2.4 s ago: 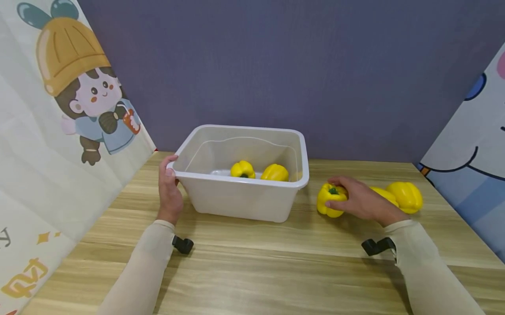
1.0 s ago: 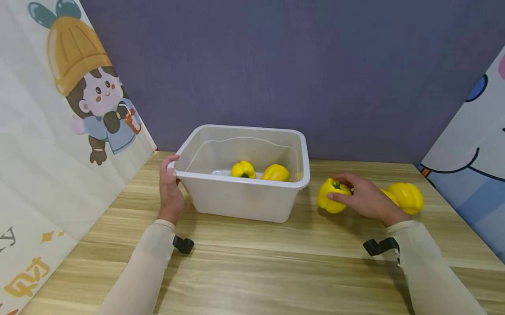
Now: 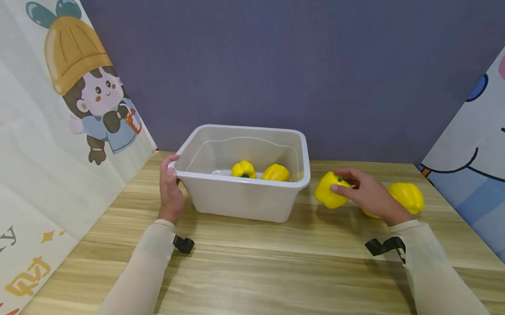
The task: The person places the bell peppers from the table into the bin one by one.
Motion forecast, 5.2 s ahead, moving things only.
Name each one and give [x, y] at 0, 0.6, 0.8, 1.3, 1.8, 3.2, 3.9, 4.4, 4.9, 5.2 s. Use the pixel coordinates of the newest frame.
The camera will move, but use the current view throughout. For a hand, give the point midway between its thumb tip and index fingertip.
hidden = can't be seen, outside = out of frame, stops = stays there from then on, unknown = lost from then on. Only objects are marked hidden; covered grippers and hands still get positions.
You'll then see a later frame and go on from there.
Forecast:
yellow bell pepper: [332, 190] [333, 185] [336, 182] [338, 179] [339, 174] [334, 164] [328, 151] [317, 144] [305, 131] [301, 130]
right hand: [337, 180] [341, 174] [345, 170] [348, 169] [351, 165] [345, 150] [338, 136] [326, 129] [314, 117] [309, 115]

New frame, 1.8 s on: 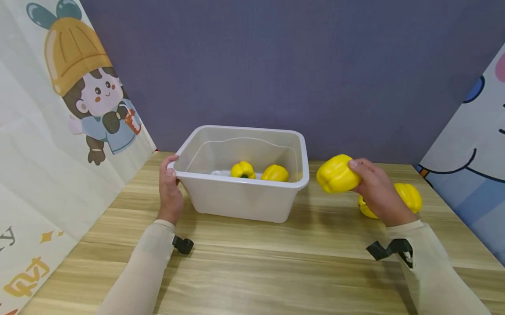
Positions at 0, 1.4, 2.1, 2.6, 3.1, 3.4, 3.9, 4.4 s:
yellow bell pepper: [338, 174] [333, 165] [326, 152] [316, 145] [304, 132] [300, 131] [292, 131] [292, 129]
right hand: [350, 165] [344, 151] [337, 137] [325, 130] [312, 118] [308, 116] [296, 118] [294, 113]

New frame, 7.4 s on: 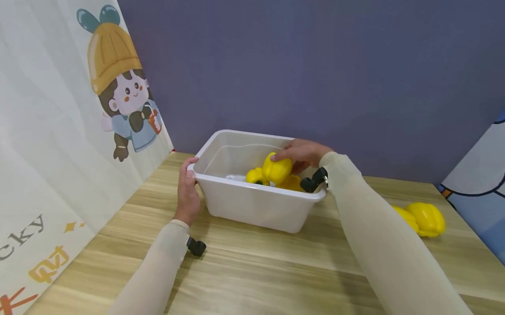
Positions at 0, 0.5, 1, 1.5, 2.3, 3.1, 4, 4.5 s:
yellow bell pepper: [277, 167] [273, 170] [262, 173] [258, 178] [254, 181] [254, 182] hidden hidden
right hand: [277, 160] [273, 161] [260, 167] [256, 176] [252, 180] [254, 181] [257, 163] [271, 131]

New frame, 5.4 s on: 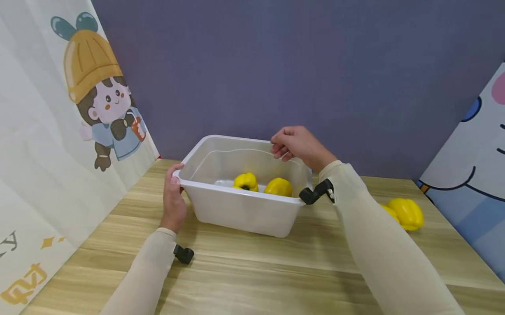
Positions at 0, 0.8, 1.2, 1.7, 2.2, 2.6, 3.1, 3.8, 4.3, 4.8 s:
right hand: [275, 142] [286, 155] [294, 158] [307, 160] [322, 166] [332, 169] [343, 169] [359, 168] [364, 171] [376, 172]

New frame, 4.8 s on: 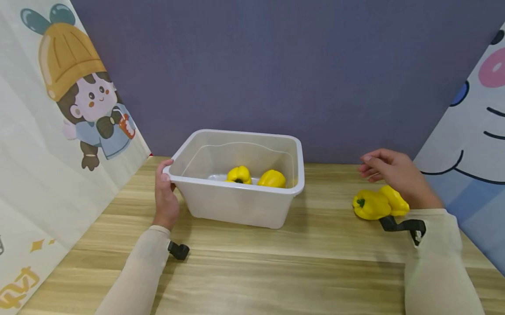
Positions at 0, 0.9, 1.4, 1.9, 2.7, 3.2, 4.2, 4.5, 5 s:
yellow bell pepper: [372, 205] [372, 205] [372, 205] [368, 206] [363, 222] [366, 207] stops
right hand: [367, 160] [372, 178] [375, 184] [364, 185] [366, 202] [362, 194] stops

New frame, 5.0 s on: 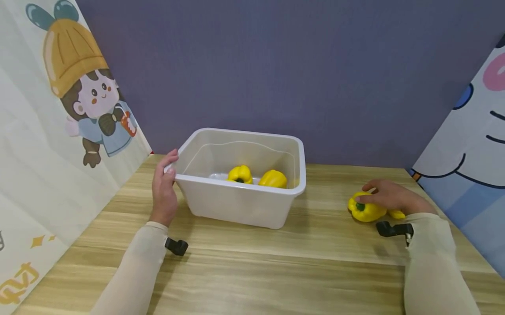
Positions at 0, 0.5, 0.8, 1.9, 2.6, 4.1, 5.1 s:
yellow bell pepper: [367, 207] [366, 206] [365, 206] [357, 198] [354, 194] [352, 175] [346, 169]
right hand: [364, 195] [364, 195] [363, 193] [361, 185] [361, 183] [364, 164] [357, 159]

